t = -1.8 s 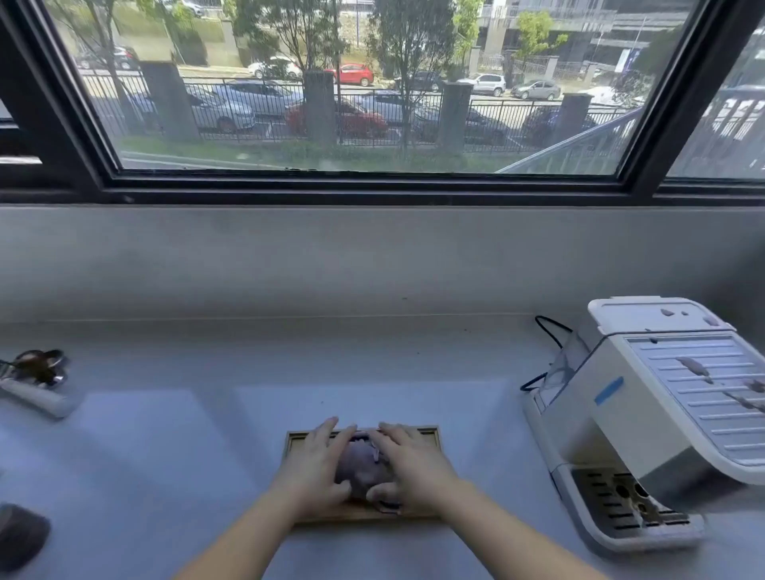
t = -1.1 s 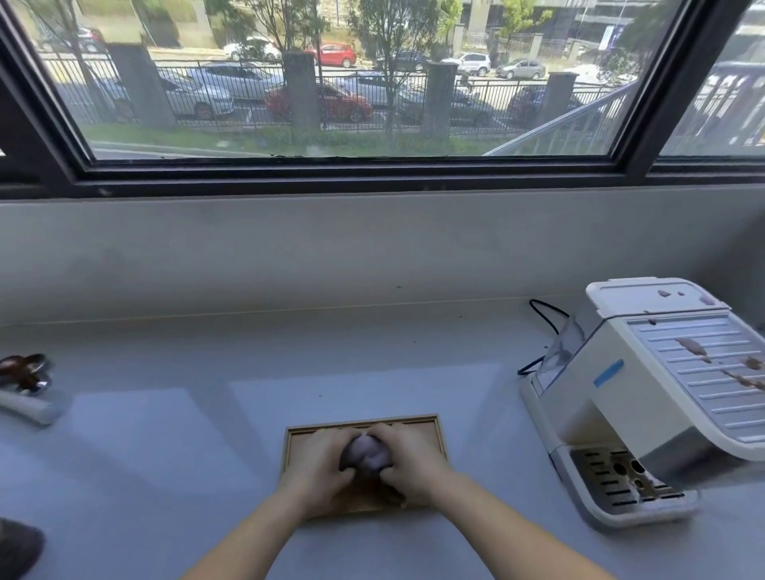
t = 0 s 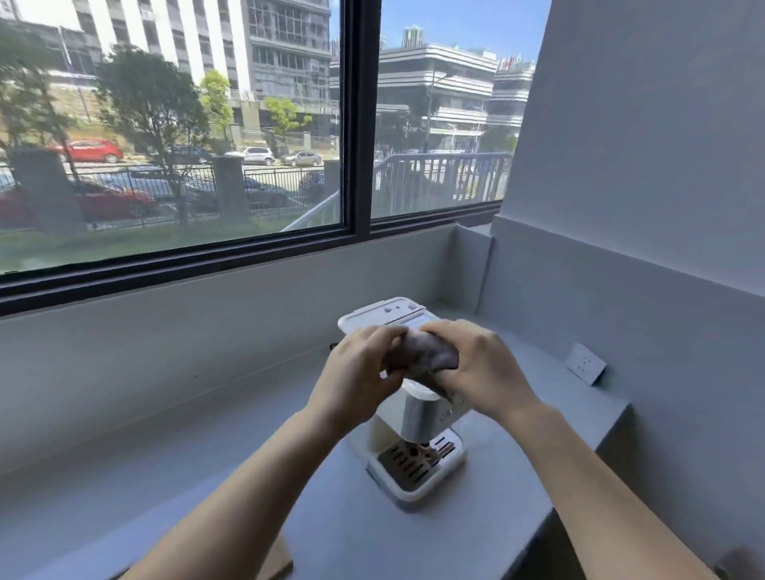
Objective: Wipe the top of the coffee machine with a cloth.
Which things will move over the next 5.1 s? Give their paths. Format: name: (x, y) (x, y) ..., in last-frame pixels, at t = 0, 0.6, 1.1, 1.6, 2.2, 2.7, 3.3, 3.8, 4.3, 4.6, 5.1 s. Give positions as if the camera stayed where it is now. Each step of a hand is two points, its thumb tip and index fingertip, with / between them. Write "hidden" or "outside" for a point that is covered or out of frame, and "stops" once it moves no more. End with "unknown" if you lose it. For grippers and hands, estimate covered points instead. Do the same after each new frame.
gray-purple cloth: (422, 355) (462, 358) (454, 329) (445, 337) (432, 331) (447, 343) (422, 337) (419, 337) (415, 326) (425, 328) (423, 337)
left hand: (396, 372)/(402, 331) (442, 382)/(434, 369) (429, 380)/(428, 377) stops
right hand: (430, 369)/(419, 335) (461, 370)/(462, 354) (455, 337)/(445, 325) (448, 352)/(444, 348) (426, 332)/(436, 333) (445, 352)/(438, 340) (420, 339)/(410, 333) (421, 344)/(415, 346) (414, 330)/(407, 330) (422, 332)/(415, 331) (423, 346)/(416, 341)

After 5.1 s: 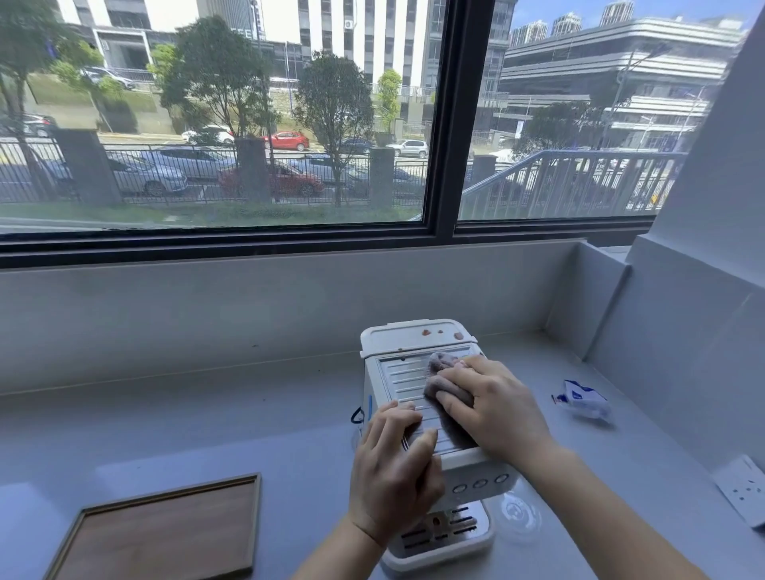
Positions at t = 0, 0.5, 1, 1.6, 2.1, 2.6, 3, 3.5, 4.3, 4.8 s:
gray-purple cloth: (446, 381) (414, 356) (420, 368) (438, 401) (464, 413) (463, 358) (453, 351) (484, 348) (469, 330) (467, 330)
left hand: (423, 444)/(429, 435) (426, 443)/(431, 433) (425, 445)/(430, 435) (444, 474)/(426, 395) (459, 425)/(457, 397) (454, 364)/(458, 342) (442, 356)/(449, 340) (476, 352)/(480, 339) (463, 336)/(466, 326) (459, 333)/(459, 324)
right hand: (440, 393)/(438, 384) (408, 358)/(408, 362) (416, 376)/(406, 369) (433, 394)/(435, 346) (502, 388)/(500, 369) (491, 392)/(494, 366) (491, 389)/(494, 365) (491, 391)/(493, 364) (462, 401)/(462, 387) (468, 399)/(464, 392)

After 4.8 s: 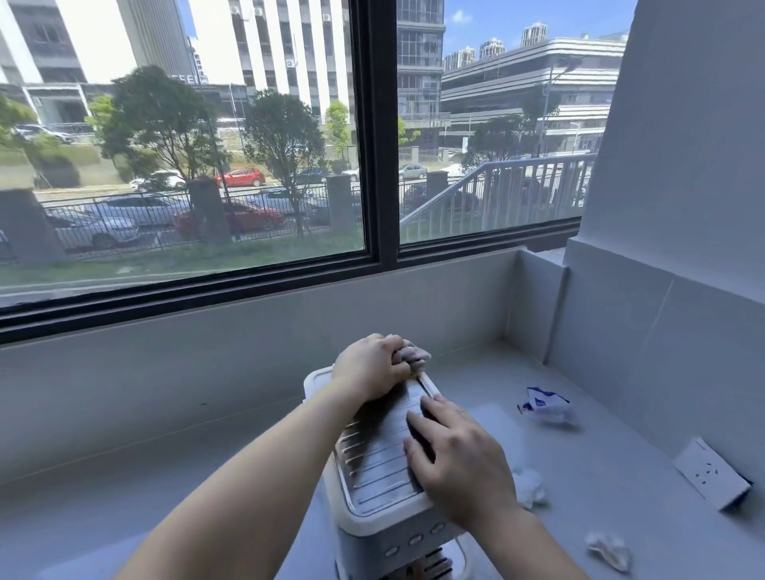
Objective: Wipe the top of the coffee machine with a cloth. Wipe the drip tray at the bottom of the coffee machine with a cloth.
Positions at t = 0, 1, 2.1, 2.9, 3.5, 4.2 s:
gray-purple cloth: (410, 358) (358, 444) (421, 496) (496, 499) (505, 561) (446, 567)
left hand: (401, 363)/(402, 352) (353, 464)/(364, 440) (398, 453)/(408, 427) (394, 481)/(384, 459) outside/(305, 534) outside
right hand: (410, 436)/(408, 428) (418, 429)/(408, 413) (416, 519)/(419, 466) (495, 488)/(492, 476) (502, 546)/(494, 532) (453, 570)/(442, 564)

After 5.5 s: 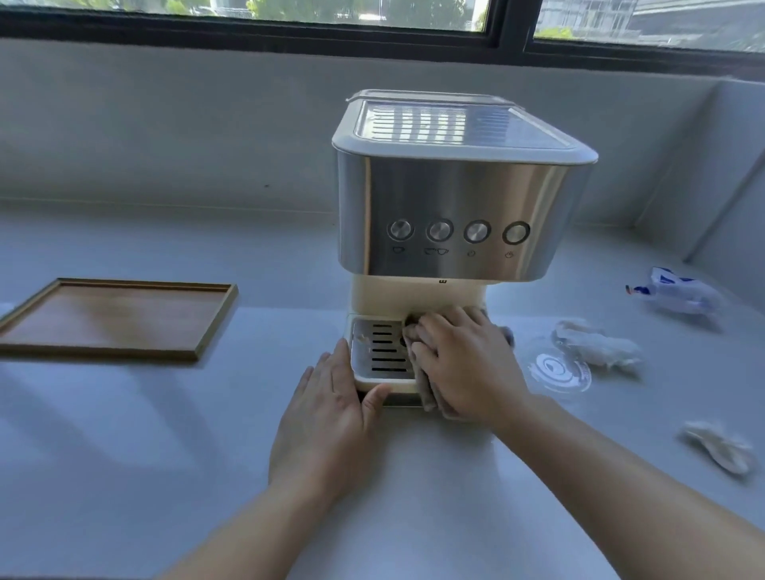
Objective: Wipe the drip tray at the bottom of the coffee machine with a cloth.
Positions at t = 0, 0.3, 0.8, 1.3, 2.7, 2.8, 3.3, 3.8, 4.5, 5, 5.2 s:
gray-purple cloth: (426, 356) (447, 344) (433, 350) (426, 355) (441, 329) (436, 334) (449, 354) (446, 357) (438, 346) (441, 338) (439, 346)
right hand: (410, 342)/(415, 335) (442, 355)/(443, 328) (429, 364)/(427, 359) (426, 374)/(420, 366) (434, 326)/(435, 308) (423, 346)/(419, 324) (443, 350)/(434, 329) (439, 371)/(441, 349) (431, 366)/(430, 338) (433, 341)/(433, 333) (434, 352)/(430, 340)

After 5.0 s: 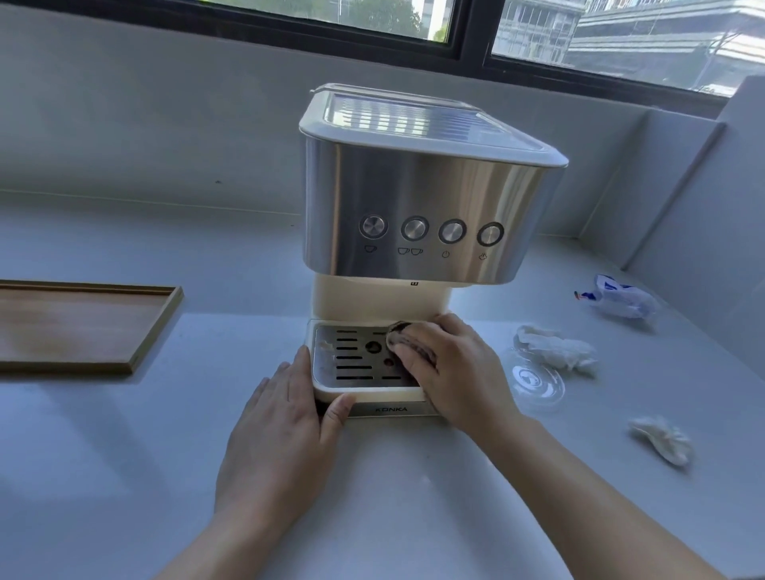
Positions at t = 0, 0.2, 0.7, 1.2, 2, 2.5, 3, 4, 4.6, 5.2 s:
gray-purple cloth: (409, 343) (405, 352) (356, 344) (438, 369) (355, 347) (344, 363) (369, 337) (364, 437) (462, 498) (446, 349)
left hand: (344, 393)/(303, 342) (343, 393)/(302, 342) (345, 392)/(311, 342) (449, 378)/(439, 347) (341, 350)/(344, 356) (321, 370)/(333, 370) (357, 334)/(358, 350) (347, 432)/(335, 455) (421, 455)/(423, 414) (336, 448)/(336, 377)
right hand: (401, 346)/(401, 338) (402, 357)/(398, 345) (355, 359)/(350, 342) (436, 410)/(445, 348) (423, 402)/(422, 362) (423, 404)/(421, 364) (426, 404)/(423, 362) (465, 425)/(455, 350) (426, 523)/(438, 413) (445, 368)/(433, 338)

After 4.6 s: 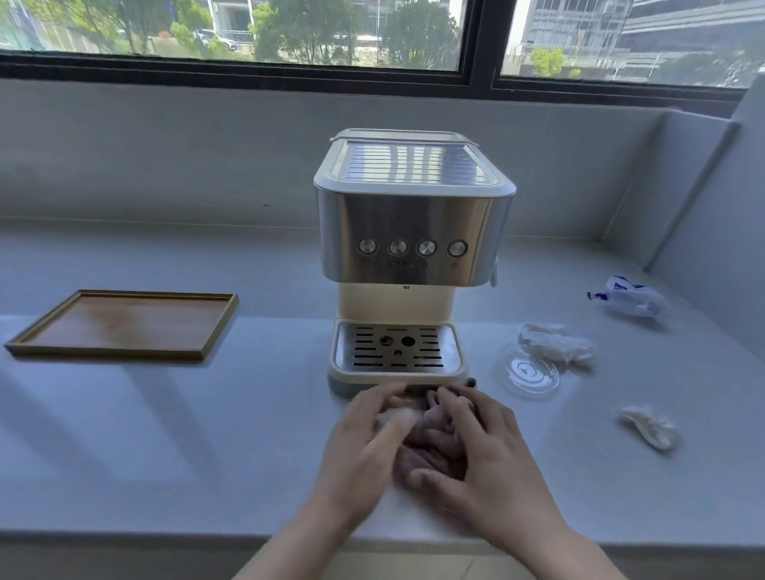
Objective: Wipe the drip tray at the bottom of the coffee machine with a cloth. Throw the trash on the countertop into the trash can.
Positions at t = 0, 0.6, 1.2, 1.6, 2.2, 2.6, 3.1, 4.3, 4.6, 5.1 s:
gray-purple cloth: (427, 440) (438, 341) (380, 430) (270, 433) (89, 382) (81, 394) (92, 409) (113, 416) stops
left hand: (410, 418)/(415, 390) (351, 416)/(349, 361) (341, 422)/(340, 363) (251, 494)/(238, 374) (39, 407)/(38, 397) (35, 409)/(37, 405) (39, 427)/(47, 406) (341, 508)/(355, 425) outside/(527, 473) (566, 449)/(548, 401)
right hand: (415, 472)/(431, 391) (443, 357)/(433, 333) (374, 457)/(368, 417) (282, 459)/(246, 417) (76, 402)/(85, 347) (63, 410)/(85, 364) (99, 434)/(108, 369) (398, 538)/(450, 447) outside/(656, 525) (673, 493)/(678, 433)

